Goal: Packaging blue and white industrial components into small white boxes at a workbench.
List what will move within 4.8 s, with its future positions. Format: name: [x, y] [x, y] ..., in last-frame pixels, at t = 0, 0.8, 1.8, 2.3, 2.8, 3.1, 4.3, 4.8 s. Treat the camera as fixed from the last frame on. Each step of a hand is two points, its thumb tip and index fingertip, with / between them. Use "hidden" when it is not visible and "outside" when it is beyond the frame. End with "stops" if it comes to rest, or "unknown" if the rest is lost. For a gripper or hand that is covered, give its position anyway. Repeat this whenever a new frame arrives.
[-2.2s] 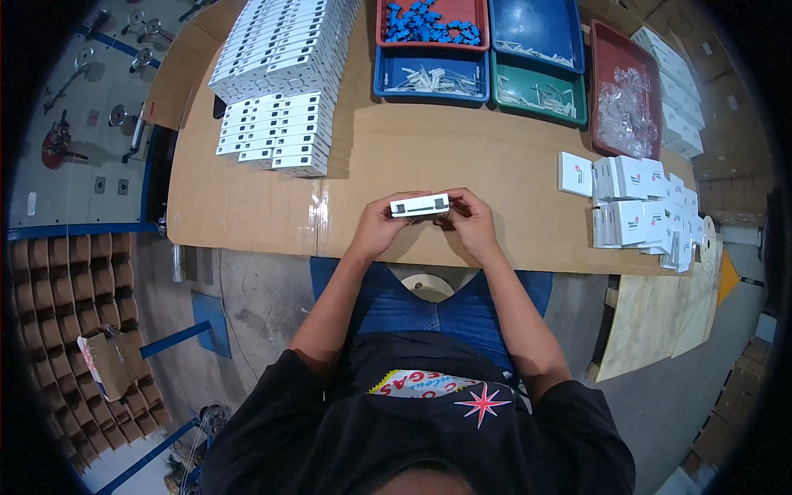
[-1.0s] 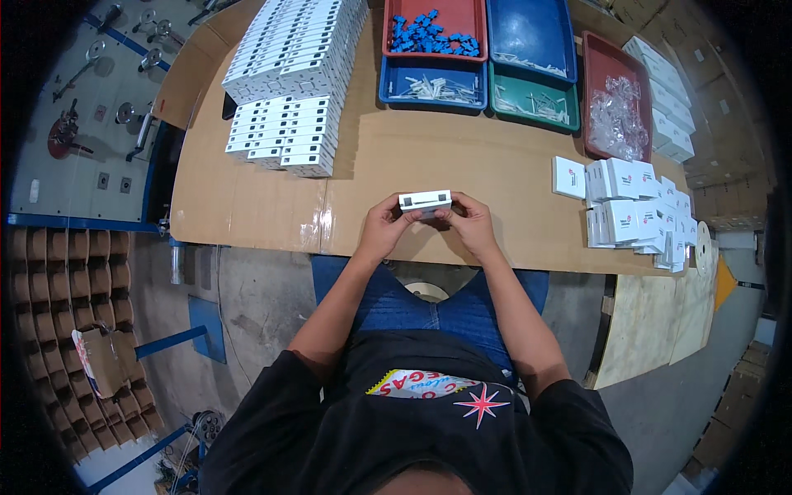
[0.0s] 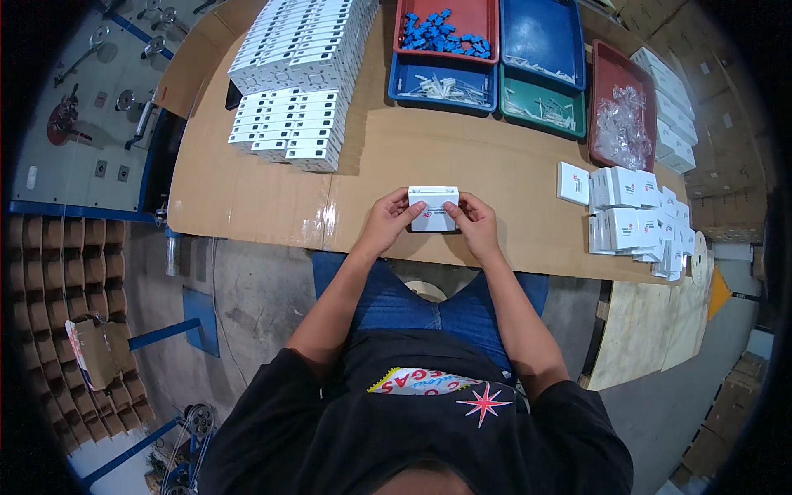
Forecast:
white plastic box base: [433, 191] [436, 192] [460, 219] [466, 237] [458, 243] stops
white square lid with logo: [433, 213] [436, 213] [460, 232] [465, 251] [457, 257] stops
left hand: [421, 202]/[425, 194] [424, 206]/[425, 195] [441, 237]/[442, 209] [444, 254]/[451, 225] [434, 254]/[444, 228] stops
right hand: [446, 205]/[445, 196] [448, 206]/[447, 192] [471, 236]/[477, 211] [480, 251]/[481, 221] [475, 257]/[475, 225] stops

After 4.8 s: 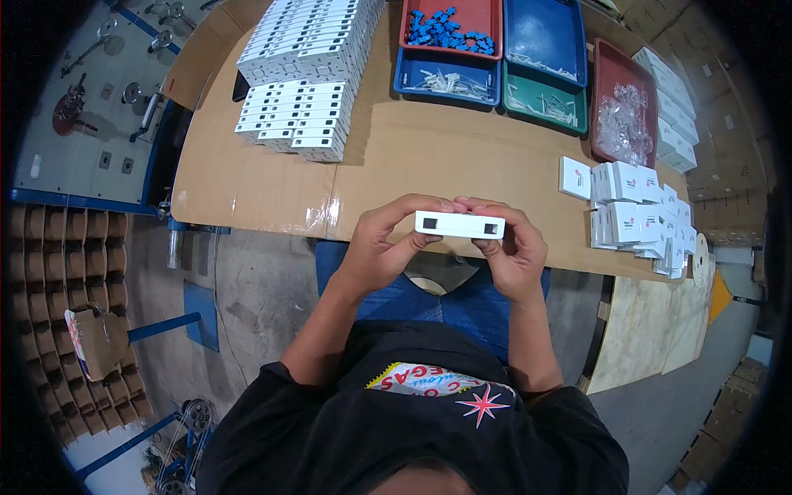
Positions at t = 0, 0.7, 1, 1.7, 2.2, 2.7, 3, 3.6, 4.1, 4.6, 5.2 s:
white plastic box base: [459, 224] [452, 216] [482, 237] [430, 221] [429, 194] [435, 199] [431, 201] [429, 205] [425, 204] [425, 200] [425, 211]
white square lid with logo: [458, 236] [453, 232] [482, 252] [425, 207] [439, 209] [440, 214] [437, 211] [435, 210] [431, 208] [431, 217] [433, 225]
left hand: [436, 232]/[444, 210] [448, 236]/[443, 208] [480, 260]/[480, 223] [405, 190]/[430, 188] [400, 196]/[423, 166] [402, 202]/[428, 169] [400, 215]/[434, 174] [419, 231]/[427, 175] [418, 223]/[419, 177] [405, 191]/[436, 177] [396, 191]/[446, 187]
right hand: [474, 237]/[473, 210] [464, 226]/[467, 199] [522, 227]/[494, 224] [465, 201]/[457, 187] [427, 234]/[450, 178] [427, 233]/[450, 178] [428, 232]/[450, 178] [426, 240]/[439, 187] [423, 242]/[432, 190] [423, 237]/[448, 184] [422, 245]/[450, 196]

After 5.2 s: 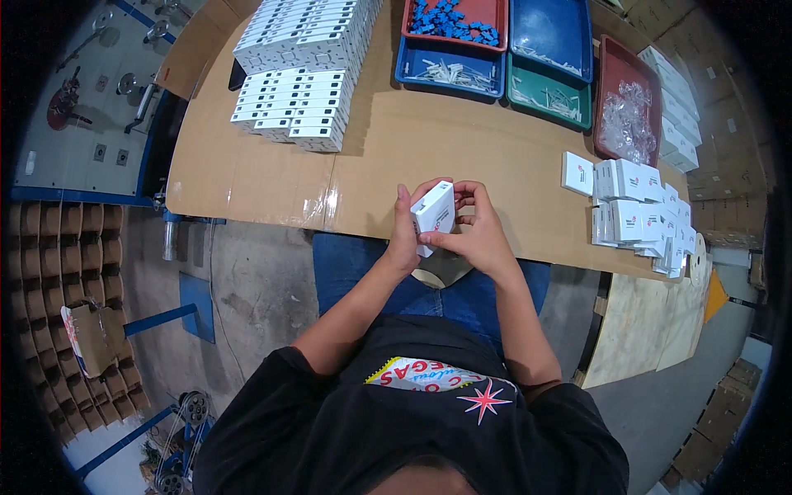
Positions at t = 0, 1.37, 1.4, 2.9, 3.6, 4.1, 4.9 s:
white plastic box base: [427, 204] [436, 270] [436, 269] [441, 231] [412, 183] [413, 173] [415, 170]
white square lid with logo: [436, 218] [439, 271] [438, 271] [458, 246] [472, 176] stops
left hand: [398, 182]/[449, 180] [425, 196]/[458, 212] [424, 197]/[458, 210] [407, 188]/[461, 200] [384, 152]/[429, 154] [389, 142]/[432, 145] [394, 142]/[433, 142]
right hand: [424, 239]/[453, 189] [431, 208]/[442, 216] [430, 208]/[441, 217] [480, 198]/[485, 215] [471, 199]/[482, 198] [464, 43]/[465, 37] [457, 36]/[466, 28]

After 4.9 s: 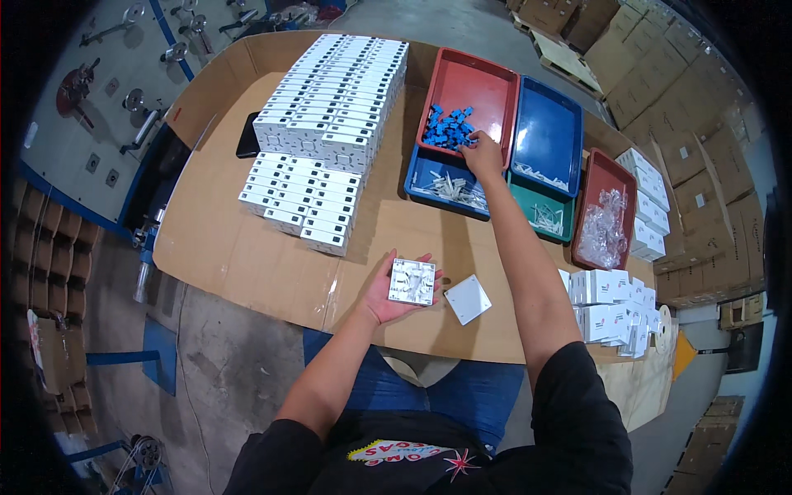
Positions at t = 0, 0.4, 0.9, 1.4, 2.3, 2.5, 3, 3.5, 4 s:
white plastic box base: [412, 281] [413, 282] [409, 279] [420, 297] [416, 306] [417, 308] [425, 308] stops
small blue connector: [470, 140] [487, 161] [521, 264] [469, 282] [417, 298] [418, 296] [431, 291] [426, 292] [423, 291]
left hand: [395, 251]/[431, 256] [398, 257]/[433, 259] [393, 253]/[425, 253] [405, 273]/[435, 271] [401, 270]/[436, 280] [398, 270]/[434, 285] [411, 272]/[449, 286] stops
right hand: [462, 146]/[472, 138] [496, 168]/[490, 152] [528, 276]/[529, 248] [481, 286]/[469, 279] [416, 309]/[422, 289] [418, 308]/[423, 286] [430, 305]/[437, 282] [427, 304]/[431, 285] [425, 302]/[428, 283]

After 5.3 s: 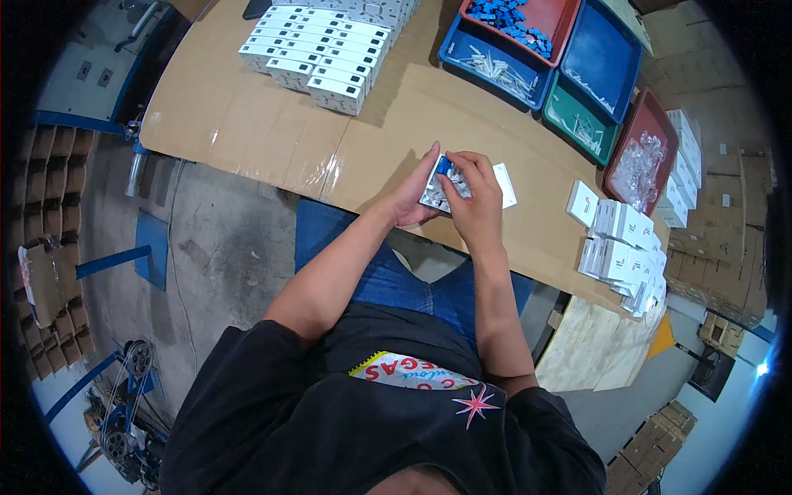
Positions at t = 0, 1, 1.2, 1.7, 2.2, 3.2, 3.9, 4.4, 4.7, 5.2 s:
white plastic box base: [441, 186] [449, 189] [448, 189] [443, 180] [440, 177] [444, 178] [447, 176] [447, 184] [453, 175] [453, 171]
white square lid with logo: [502, 186] [492, 188] [493, 189] [502, 188] [537, 186] [537, 193] [519, 191] [475, 190] [469, 190] [464, 187]
small blue connector: [443, 165] [438, 161] [437, 163] [428, 158] [426, 158] [432, 157] [434, 155] [446, 167] hidden hidden
left hand: [434, 142]/[467, 168] [444, 163]/[467, 169] [442, 165]/[463, 169] [438, 158]/[458, 156] [429, 147]/[456, 149] [422, 139]/[464, 151] [426, 142]/[472, 159] [437, 152]/[469, 154] stops
right hand: [445, 179]/[451, 157] [498, 198]/[521, 188] [494, 201]/[515, 191] [501, 196]/[519, 189] [533, 200]/[532, 183] [527, 203]/[524, 183] [549, 199]/[516, 169] [455, 200]/[500, 162] [444, 202]/[486, 163] [441, 200]/[482, 163]

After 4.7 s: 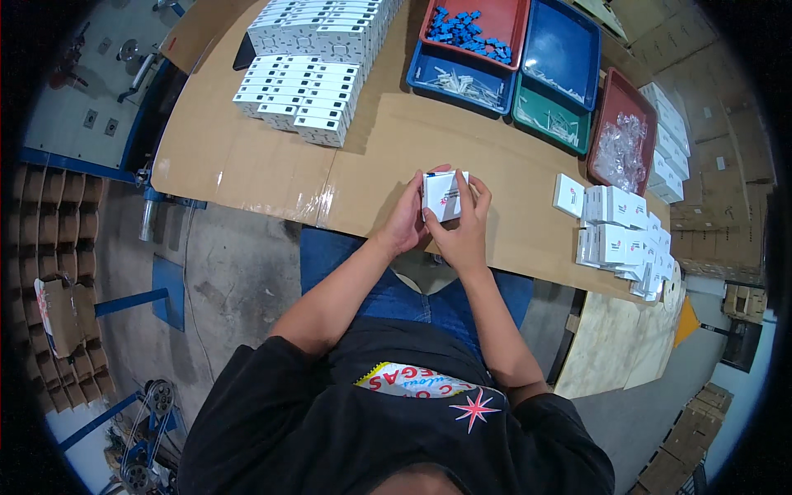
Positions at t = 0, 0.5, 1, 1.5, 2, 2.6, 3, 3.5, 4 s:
white plastic box base: [433, 188] [433, 184] [434, 181] [434, 177] [432, 174] [448, 169] [447, 184] [444, 194] [444, 195]
left hand: [419, 171]/[451, 169] [419, 170]/[450, 168] [435, 189]/[442, 179] [431, 193]/[434, 181] [431, 203]/[434, 188] [432, 202]/[437, 187] [438, 199]/[441, 179] [433, 204]/[438, 190] [434, 206]/[439, 192]
right hand: [428, 213]/[460, 171] [426, 213]/[457, 172] [437, 212]/[468, 173] [449, 210]/[446, 203] [446, 208]/[445, 200] [453, 205]/[454, 197] [453, 207]/[455, 198] [453, 207]/[459, 184] [454, 207]/[456, 190]

